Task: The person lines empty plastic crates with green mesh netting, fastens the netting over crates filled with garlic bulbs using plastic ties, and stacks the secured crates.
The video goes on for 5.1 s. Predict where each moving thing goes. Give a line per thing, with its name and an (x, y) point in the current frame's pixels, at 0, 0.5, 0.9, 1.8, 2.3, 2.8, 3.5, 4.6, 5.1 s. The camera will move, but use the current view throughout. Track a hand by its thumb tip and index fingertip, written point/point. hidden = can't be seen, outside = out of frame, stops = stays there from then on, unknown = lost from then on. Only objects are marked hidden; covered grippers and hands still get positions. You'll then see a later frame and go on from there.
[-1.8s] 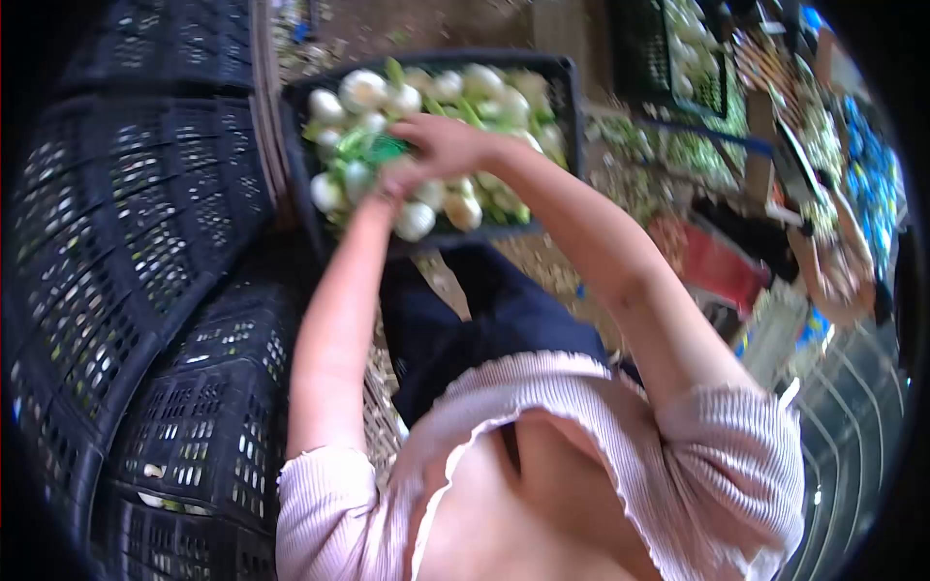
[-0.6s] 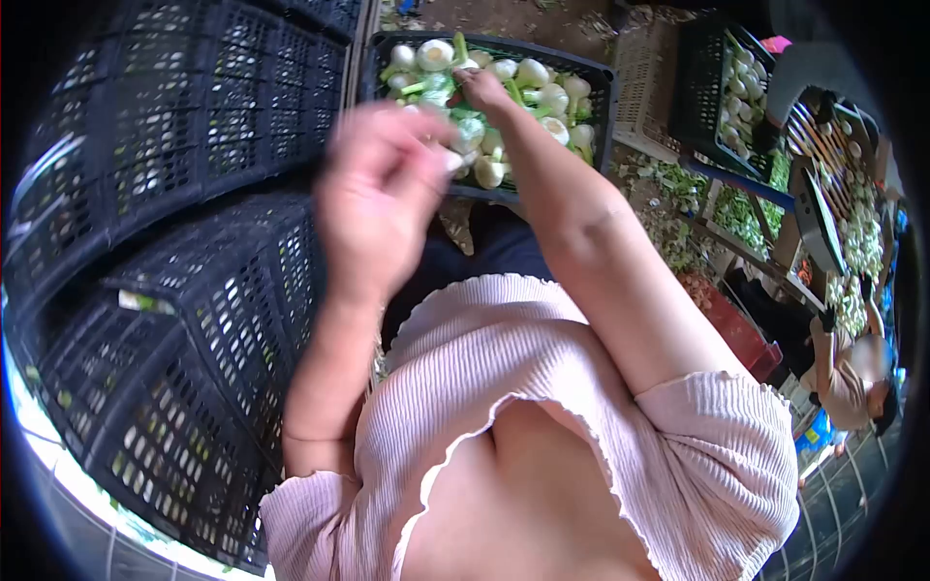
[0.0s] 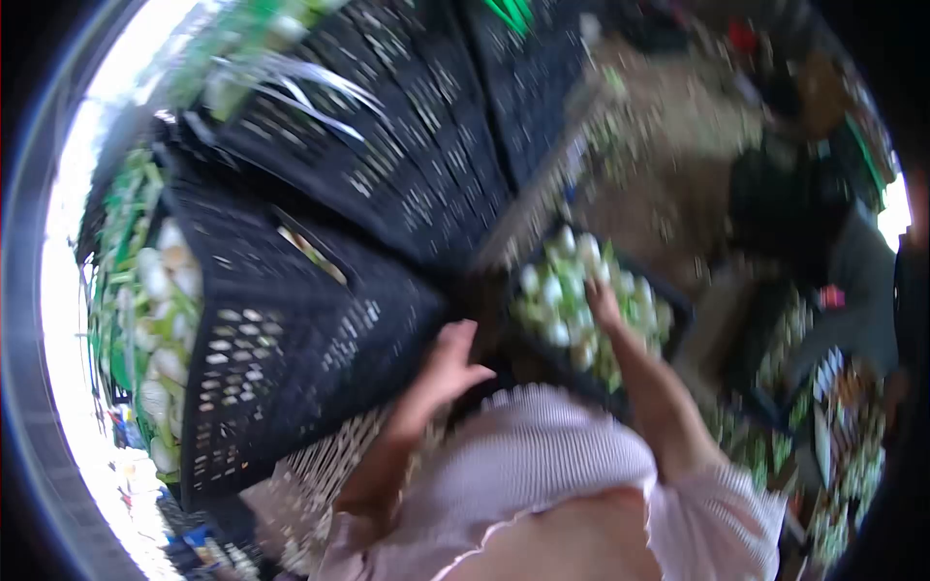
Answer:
green mesh netting: (584, 298) (580, 299) (599, 299) (601, 317) (608, 287) (609, 293) (624, 320) (623, 317) (623, 304)
white plastic tie: hidden hidden hidden (608, 59) (600, 316) (617, 335) (614, 247) (580, 275) (633, 261)
left hand: (489, 376)/(472, 329) (616, 317)/(619, 290) (618, 314)/(614, 305) (603, 315)/(605, 313) (619, 282)/(607, 297) (616, 281)/(605, 297) (612, 315)/(608, 314) (607, 309)/(605, 307) (617, 316)/(618, 317)
right hand: (585, 278)/(586, 280) (591, 301)/(596, 291) (277, 42)/(288, 34) (623, 96)/(623, 99) (602, 364)/(600, 370) (621, 362)/(616, 367) (614, 245)/(607, 241) (574, 266)/(563, 270) (625, 305)/(619, 288)

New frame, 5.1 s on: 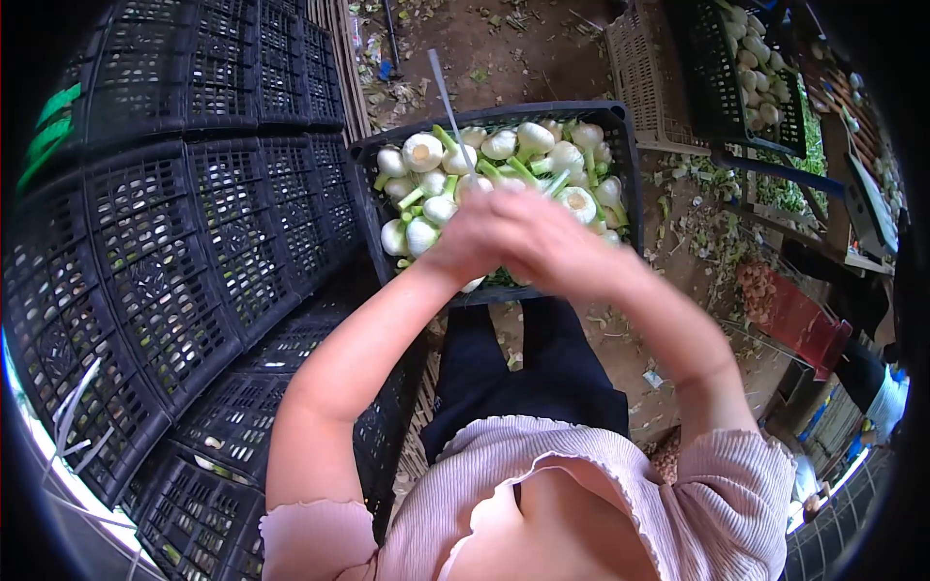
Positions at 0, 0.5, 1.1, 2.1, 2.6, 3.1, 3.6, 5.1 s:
green mesh netting: (509, 203) (483, 206) (513, 237) (489, 268) (497, 211) (500, 210) (490, 224) (490, 224)
white plastic tie: (462, 148) (497, 263) (456, 188) (505, 146) (477, 131) (481, 152) (483, 187) (482, 206)
left hand: (512, 232)/(516, 228) (494, 190)/(496, 219) (499, 233)/(502, 226) (494, 246)/(491, 237) (500, 232)/(486, 224) (497, 199)/(486, 185) (485, 191)/(488, 196) (465, 211)/(463, 210)
right hand: (496, 253)/(460, 244) (501, 318)/(496, 310) (536, 249)/(524, 253) (494, 130)/(489, 148) (473, 106)/(471, 128) (463, 104)/(459, 126) (527, 195)/(525, 187) (512, 192)/(516, 184)

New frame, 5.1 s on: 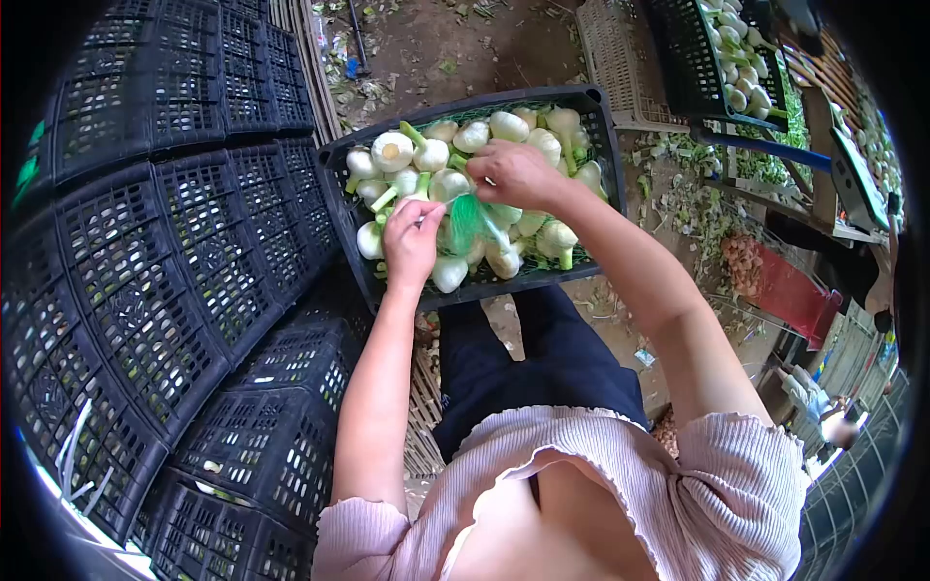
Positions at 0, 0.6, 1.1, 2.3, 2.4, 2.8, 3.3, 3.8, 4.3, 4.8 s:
black plastic crate of garlic: (474, 198) (476, 197) (480, 200) (517, 511) (506, 523) (411, 541) (321, 488) (321, 492) (322, 492) (328, 508)
green mesh netting: (465, 218) (467, 223) (490, 232) (530, 538) (517, 549) (417, 566) (324, 511) (320, 516) (324, 516) (327, 531)
white plastic tie: (458, 203) (442, 229) (455, 236) (531, 532) (516, 546) (418, 561) (331, 501) (317, 508) (322, 510) (326, 524)
left hand: (440, 210)/(438, 209) (334, 209)/(336, 217) (359, 246)/(349, 254) (554, 535)/(554, 533) (548, 545)/(547, 544) (448, 567)/(448, 567) (342, 523)/(341, 523) (358, 527)/(361, 523) (361, 530)/(366, 527) (369, 542)/(366, 536)
right hand: (487, 187)/(491, 178) (606, 166)/(617, 161) (602, 160)/(608, 156) (472, 508)/(468, 503) (461, 520)/(458, 515) (367, 528)/(364, 524) (282, 483)/(275, 475) (304, 487)/(294, 477) (306, 484)/(298, 478) (384, 572)/(379, 567)

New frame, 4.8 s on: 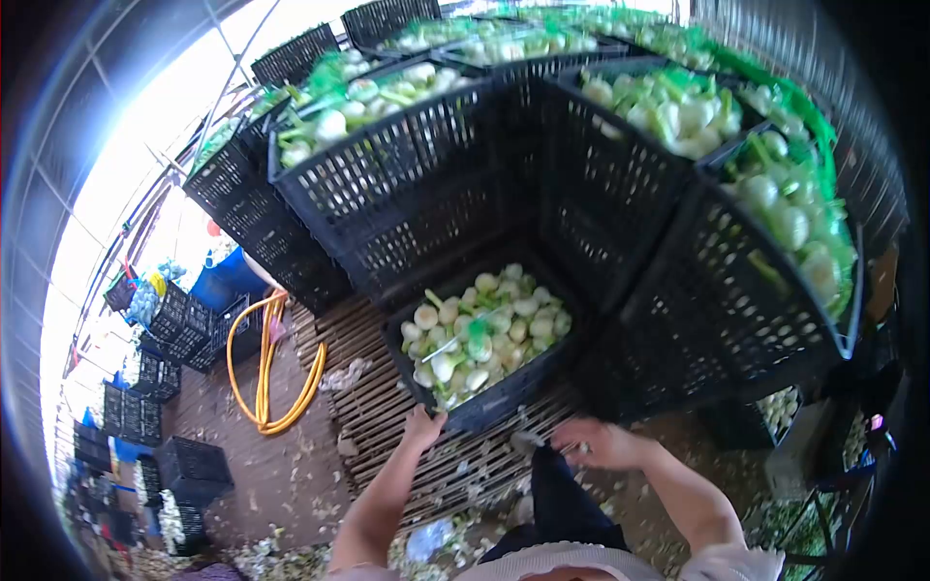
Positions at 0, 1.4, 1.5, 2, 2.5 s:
left hand: (448, 417)/(433, 410) outside outside outside outside
right hand: (576, 449)/(566, 436) (743, 561)/(738, 552) (741, 558)/(736, 549) outside unknown

